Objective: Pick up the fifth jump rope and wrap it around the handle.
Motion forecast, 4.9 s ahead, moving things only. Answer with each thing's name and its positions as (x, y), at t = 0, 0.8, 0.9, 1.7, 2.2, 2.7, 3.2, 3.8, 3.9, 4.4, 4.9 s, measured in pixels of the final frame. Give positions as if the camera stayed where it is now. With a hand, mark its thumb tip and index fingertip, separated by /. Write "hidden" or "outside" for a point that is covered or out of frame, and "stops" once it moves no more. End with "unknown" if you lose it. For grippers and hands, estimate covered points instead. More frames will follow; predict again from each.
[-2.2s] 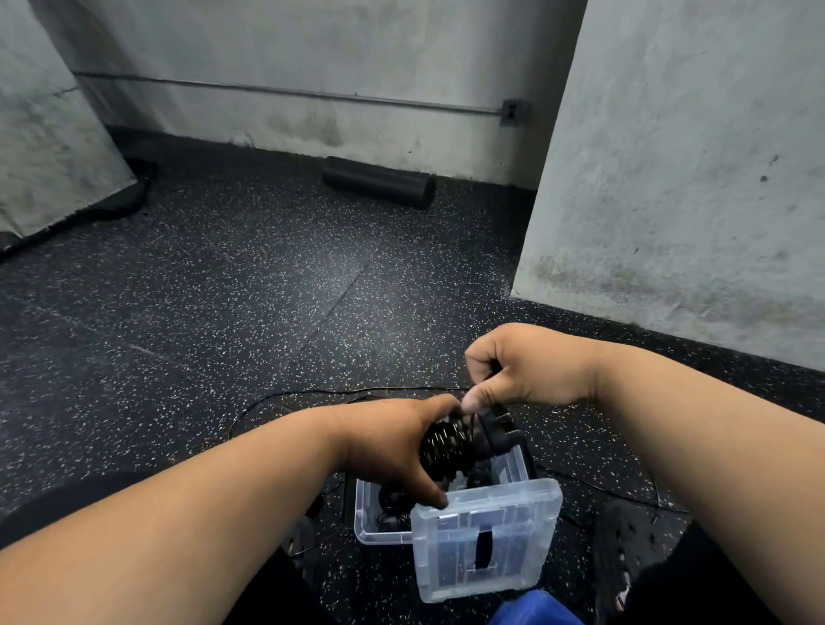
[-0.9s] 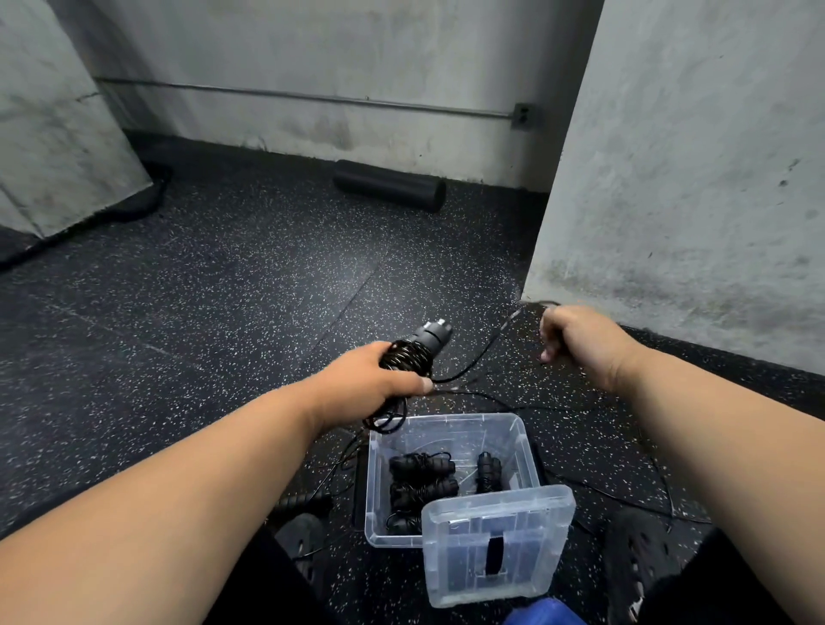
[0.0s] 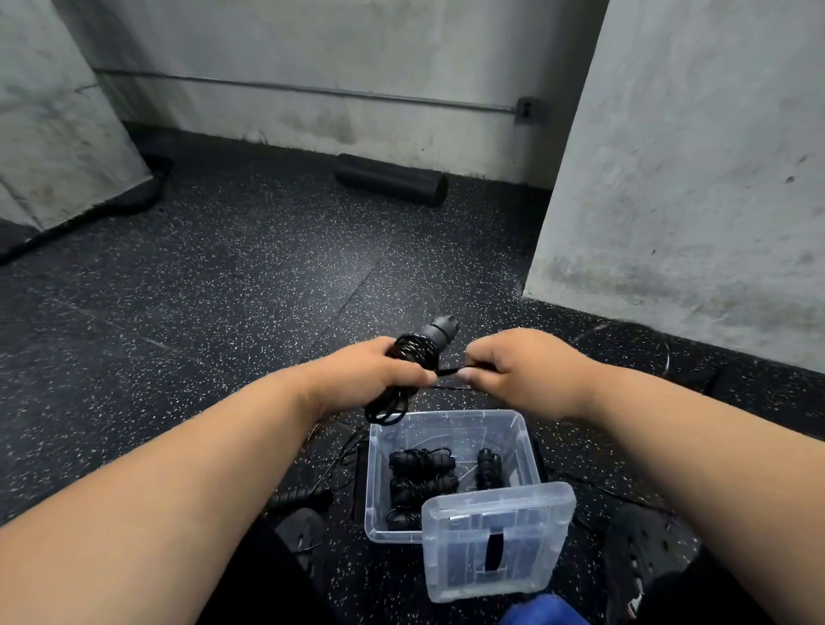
black jump rope: (412, 358) (484, 444) (487, 437) (436, 336) (432, 320) (437, 330) (435, 332) (412, 311) (410, 308) (401, 309) (410, 311)
left hand: (434, 381)/(423, 364) (472, 494)/(479, 433) (481, 489)/(488, 416) (451, 353)/(455, 344) (439, 322)/(459, 324) (449, 323)/(459, 325) (454, 329)/(453, 331) (436, 310)/(423, 308) (430, 307)/(421, 307) (420, 308)/(411, 304) (436, 305)/(414, 303)
right hand: (457, 375)/(490, 383) (465, 395)/(483, 401) (468, 389)/(488, 393) (462, 359)/(456, 374) (479, 327)/(478, 327) (471, 326)/(485, 331) (465, 335)/(465, 340) (430, 380)/(442, 386) (433, 371)/(438, 379) (423, 365)/(424, 379) (436, 381)/(446, 382)

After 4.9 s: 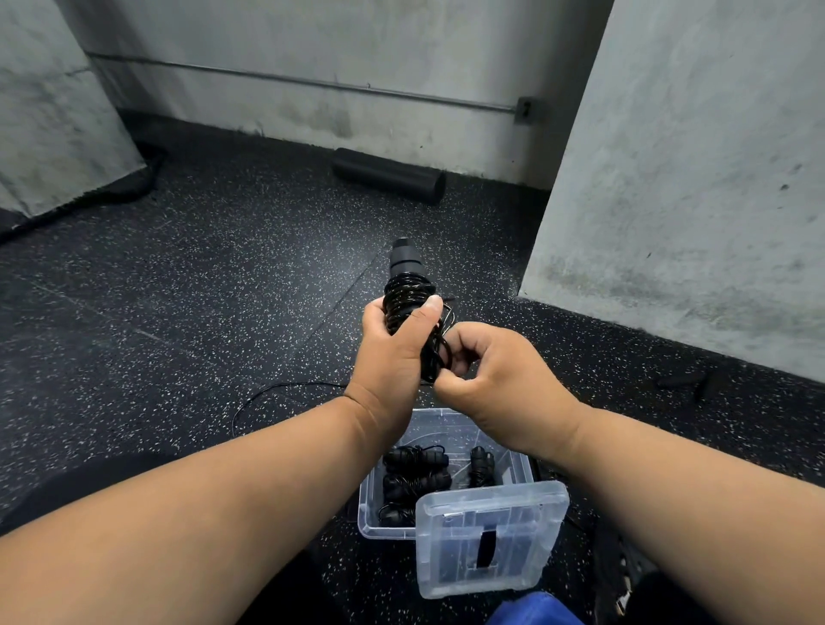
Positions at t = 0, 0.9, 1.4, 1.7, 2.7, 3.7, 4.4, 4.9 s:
black jump rope: (411, 307) (398, 303) (409, 309) (448, 309) (446, 344) (440, 365) (443, 371) (443, 371)
left hand: (439, 302)/(415, 299) (424, 301)/(402, 299) (431, 304)/(417, 306) (458, 313)/(463, 315) (473, 354)/(473, 346) (464, 399)/(455, 366) (463, 403)/(463, 367) (475, 405)/(468, 378)
right hand: (436, 377)/(447, 379) (420, 373)/(434, 379) (469, 354)/(477, 353) (521, 294)/(536, 299) (470, 319)/(470, 324) (463, 357)/(465, 351) (471, 356)/(476, 357) (468, 356)/(484, 358)

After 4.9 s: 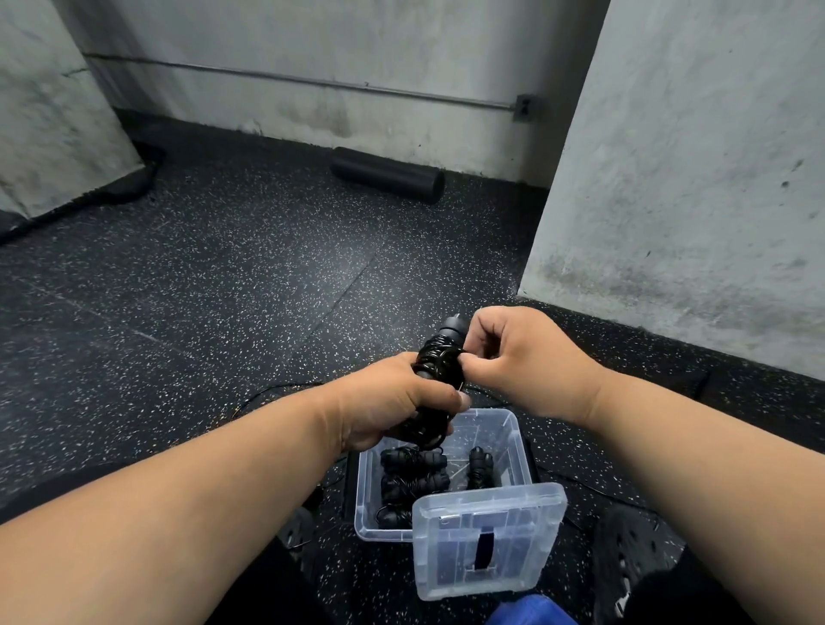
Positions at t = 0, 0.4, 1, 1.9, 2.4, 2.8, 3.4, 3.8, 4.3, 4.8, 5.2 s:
black jump rope: (437, 374) (444, 346) (437, 343) (439, 387) (443, 384) (443, 365) (436, 369) (433, 372) (437, 384) (451, 365) (437, 369)
left hand: (469, 408)/(463, 380) (454, 336)/(460, 334) (451, 338)/(446, 330) (459, 333)/(474, 372) (463, 327)/(479, 364) (454, 322)/(450, 343) (451, 314)/(478, 343) (445, 322)/(460, 348) (457, 339)/(470, 367) (462, 322)/(456, 346) (443, 326)/(461, 349)
right hand: (462, 358)/(479, 360) (471, 327)/(488, 330) (474, 329)/(466, 331) (473, 371)/(477, 364) (476, 365)/(481, 356) (480, 345)/(485, 338) (467, 351)/(471, 345) (461, 349)/(448, 335) (464, 364)/(473, 360) (490, 326)/(492, 315) (475, 327)/(468, 318)

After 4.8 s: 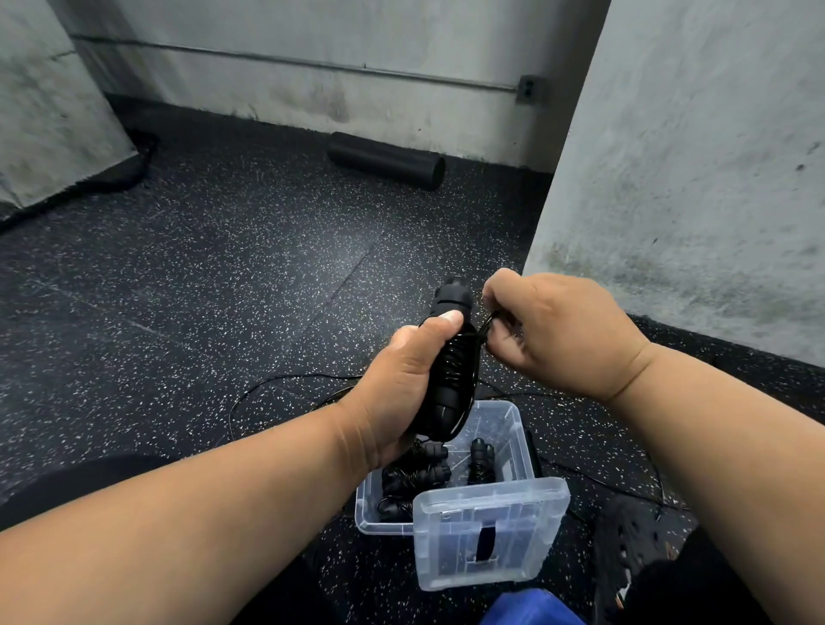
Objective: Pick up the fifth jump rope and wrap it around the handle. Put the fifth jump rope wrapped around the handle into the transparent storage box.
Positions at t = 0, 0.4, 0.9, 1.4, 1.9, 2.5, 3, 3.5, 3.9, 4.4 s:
black jump rope: (451, 362) (437, 366) (437, 373) (435, 379) (458, 433) (461, 467) stops
left hand: (463, 318)/(457, 341) (442, 321)/(462, 344) (438, 329)/(464, 352) (418, 329)/(461, 352) (423, 314)/(421, 337) (422, 325)/(424, 356) (430, 348)/(429, 376) (440, 379)/(434, 387) (432, 384)/(431, 384) (432, 392)/(430, 390)
right hand: (492, 322)/(495, 309) (476, 322)/(469, 312) (466, 332)/(467, 348) (437, 349)/(434, 365) (452, 415)/(455, 421) (452, 449)/(464, 453) (459, 456)/(470, 463) (455, 455)/(465, 446) (462, 469)/(473, 443) (453, 460)/(467, 454)

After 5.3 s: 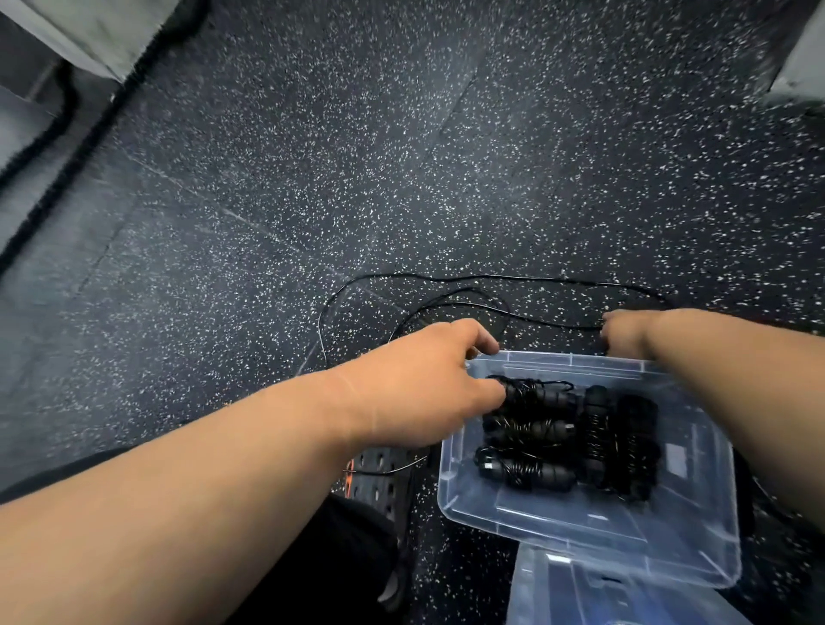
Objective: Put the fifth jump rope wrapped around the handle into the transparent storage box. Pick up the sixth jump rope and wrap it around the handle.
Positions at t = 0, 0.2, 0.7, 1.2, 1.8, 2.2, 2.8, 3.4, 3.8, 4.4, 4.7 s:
black jump rope: (548, 323) (551, 318) (556, 309) (544, 265) hidden hidden hidden hidden hidden hidden hidden
left hand: (497, 386)/(498, 354) (499, 380)/(500, 351) (509, 370)/(504, 349) (493, 345)/(482, 302) outside/(577, 275) (505, 458)/(507, 558) unknown
right hand: (602, 341)/(606, 335) (600, 346)/(599, 346) (606, 348)/(598, 346) (564, 261)/(602, 286) unknown

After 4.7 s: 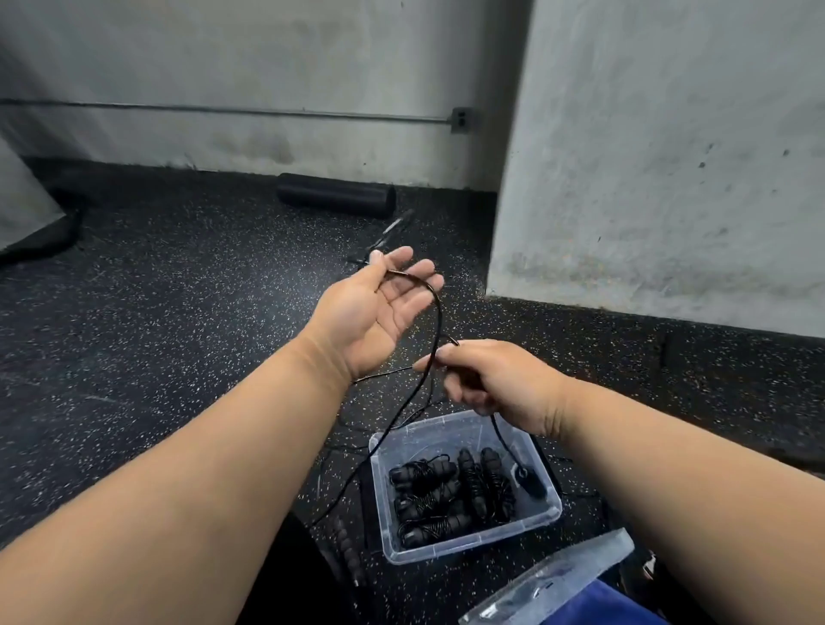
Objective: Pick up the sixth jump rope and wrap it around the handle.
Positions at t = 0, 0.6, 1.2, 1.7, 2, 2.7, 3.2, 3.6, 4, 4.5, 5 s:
black jump rope: (437, 322) (474, 322) (459, 328) (466, 320) (447, 338) (464, 330) (482, 325) (482, 329) (480, 351) (464, 424) (458, 388)
left hand: (378, 252)/(414, 255) (437, 343)/(444, 377) (411, 253)/(444, 264) (438, 384)/(425, 399) (428, 267)/(439, 278) (462, 370)/(472, 357) (431, 395)/(426, 392) (408, 374)/(397, 390) (458, 458)/(496, 453) (471, 381)/(480, 400) (420, 300)/(454, 314)
right hand: (438, 351)/(416, 366) (532, 243)/(515, 253) (443, 334)/(432, 363) (500, 254)/(475, 284) (452, 337)/(431, 317) (467, 272)/(447, 279) (485, 247)/(465, 262) (502, 246)/(482, 258) (511, 231)/(498, 246) (516, 287)/(511, 280) (460, 355)/(456, 373)

